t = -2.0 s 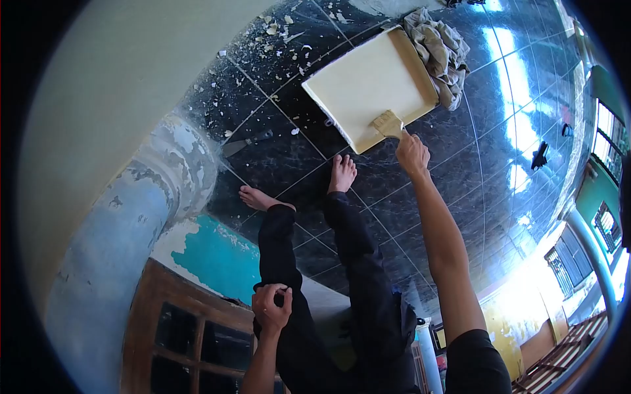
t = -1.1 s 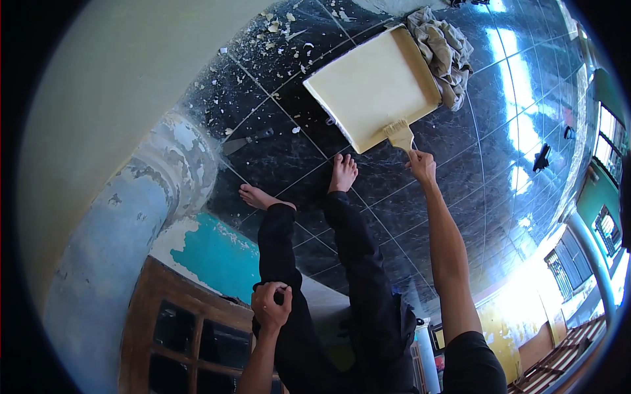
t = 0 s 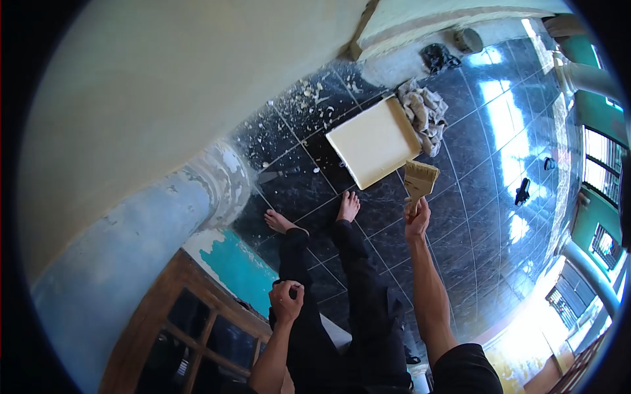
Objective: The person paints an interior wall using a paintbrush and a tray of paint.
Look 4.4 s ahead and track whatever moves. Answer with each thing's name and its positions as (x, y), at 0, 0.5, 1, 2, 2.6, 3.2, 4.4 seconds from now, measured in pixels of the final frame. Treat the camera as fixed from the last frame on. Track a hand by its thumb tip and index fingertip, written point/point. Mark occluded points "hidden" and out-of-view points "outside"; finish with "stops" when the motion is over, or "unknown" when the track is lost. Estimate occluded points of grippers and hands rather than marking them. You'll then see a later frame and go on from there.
paintbrush with red-tipped handle: (418, 188) (513, 237) hidden hidden hidden hidden hidden
left hand: (301, 286)/(297, 287) (283, 336)/(279, 334) (219, 365)/(218, 358) (183, 359)/(181, 353) (188, 355)/(186, 350) (194, 358)/(194, 352) (185, 354)/(185, 346)
right hand: (424, 195)/(409, 199) (511, 251)/(493, 258) unknown

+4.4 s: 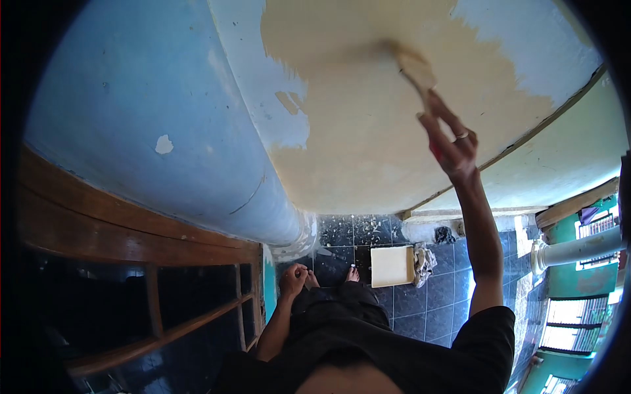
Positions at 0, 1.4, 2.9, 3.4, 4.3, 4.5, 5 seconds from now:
paintbrush with red-tipped handle: (420, 79) (416, 71) (296, 155) (285, 133) (288, 49) (296, 141) (273, 118)
left hand: (305, 269)/(304, 268) (296, 269)/(295, 267) (283, 278)/(282, 277) stops
right hand: (424, 122)/(419, 114) (430, 118)/(421, 109) (307, 173)/(292, 168) (301, 149)/(288, 148) (309, 103)/(298, 100) (311, 151)/(300, 146) (287, 153)/(280, 152)

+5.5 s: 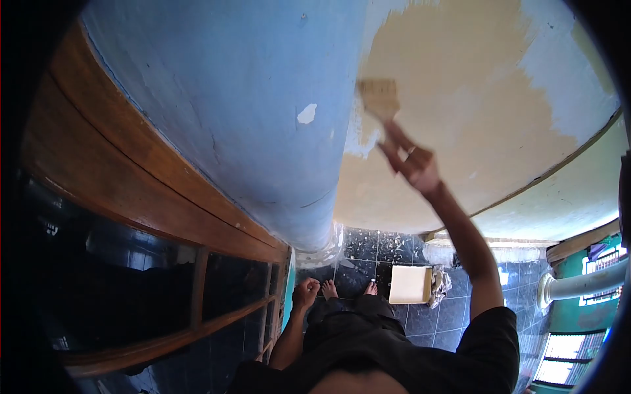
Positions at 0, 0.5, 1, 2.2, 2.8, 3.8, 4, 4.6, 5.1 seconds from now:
paintbrush with red-tipped handle: (382, 107) (397, 124) (378, 141) (423, 293) (409, 298) (412, 303) (410, 304) (409, 307) (429, 295)
left hand: (318, 284)/(316, 282) (315, 286)/(313, 284) (321, 283)/(319, 280) (364, 304)/(361, 303) (363, 309)/(363, 308) (360, 306)/(361, 305) (360, 306)/(360, 305) (359, 306)/(360, 306) (365, 307)/(365, 304)
right hand: (393, 154)/(383, 142) (397, 165)/(394, 159) (384, 165)/(378, 155) (420, 304)/(419, 301) (411, 302)/(410, 304) (414, 306)/(413, 308) (412, 306)/(409, 310) (412, 309)/(411, 314) (430, 298)/(424, 307)

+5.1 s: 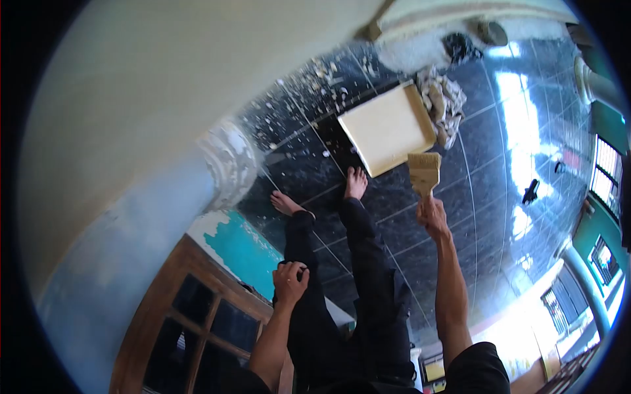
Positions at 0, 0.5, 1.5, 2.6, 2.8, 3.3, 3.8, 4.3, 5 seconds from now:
left hand: (307, 270)/(303, 268) (258, 359)/(253, 350) (157, 361)/(154, 351) (169, 365)/(167, 357) (167, 369)/(165, 360) (176, 368)/(174, 360) (177, 371)/(176, 362) (183, 373)/(183, 365) (191, 373)/(189, 364)

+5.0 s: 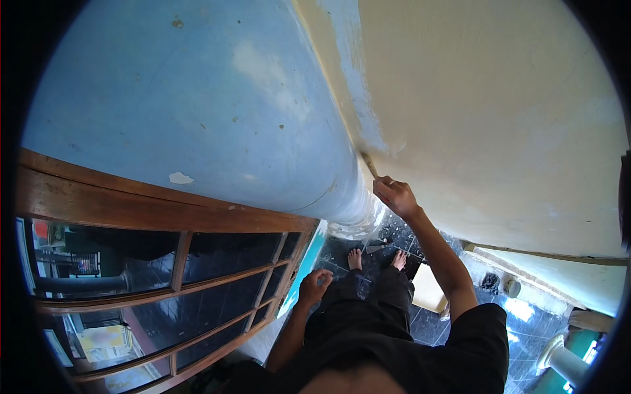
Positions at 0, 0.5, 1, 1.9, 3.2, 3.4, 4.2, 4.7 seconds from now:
paintbrush with red-tipped handle: (373, 169) (368, 149) (373, 147) (372, 170) (366, 181) (363, 157) (395, 174) (390, 170)
left hand: (331, 279)/(330, 274) (331, 276)/(330, 272) (327, 274)/(326, 269) (324, 271)/(324, 266) (316, 270)/(316, 266) (315, 271)/(315, 266) (322, 268)/(322, 264) (321, 266)/(322, 261)
right hand: (378, 189)/(378, 189) (382, 179)/(391, 184) (386, 181)/(386, 181) (381, 189)/(371, 182) (372, 199)/(362, 195) (370, 181)/(357, 174) (392, 204)/(379, 200) (386, 203)/(375, 200)

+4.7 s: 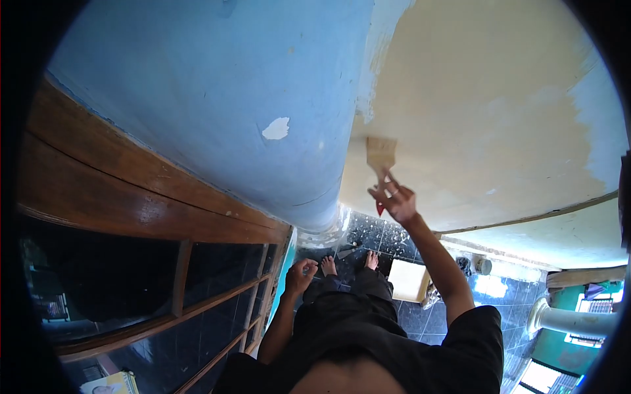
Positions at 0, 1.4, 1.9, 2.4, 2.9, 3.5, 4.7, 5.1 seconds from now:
paintbrush with red-tipped handle: (381, 162) (363, 149) (374, 108) (398, 65) (402, 54) (378, 90) (405, 21) outside
left hand: (316, 267)/(315, 264) (313, 265)/(311, 261) (315, 263)/(313, 260) (315, 261)/(313, 257) (316, 259)/(314, 256) (315, 260)/(313, 257) (311, 259)/(310, 254) (309, 257)/(308, 253)
right hand: (380, 192)/(371, 190) (366, 173)/(361, 168) (380, 148)/(375, 147) (400, 116)/(395, 117) (409, 98)/(410, 97) (397, 145)/(389, 139) (412, 81)/(401, 78) (445, 5)/outside

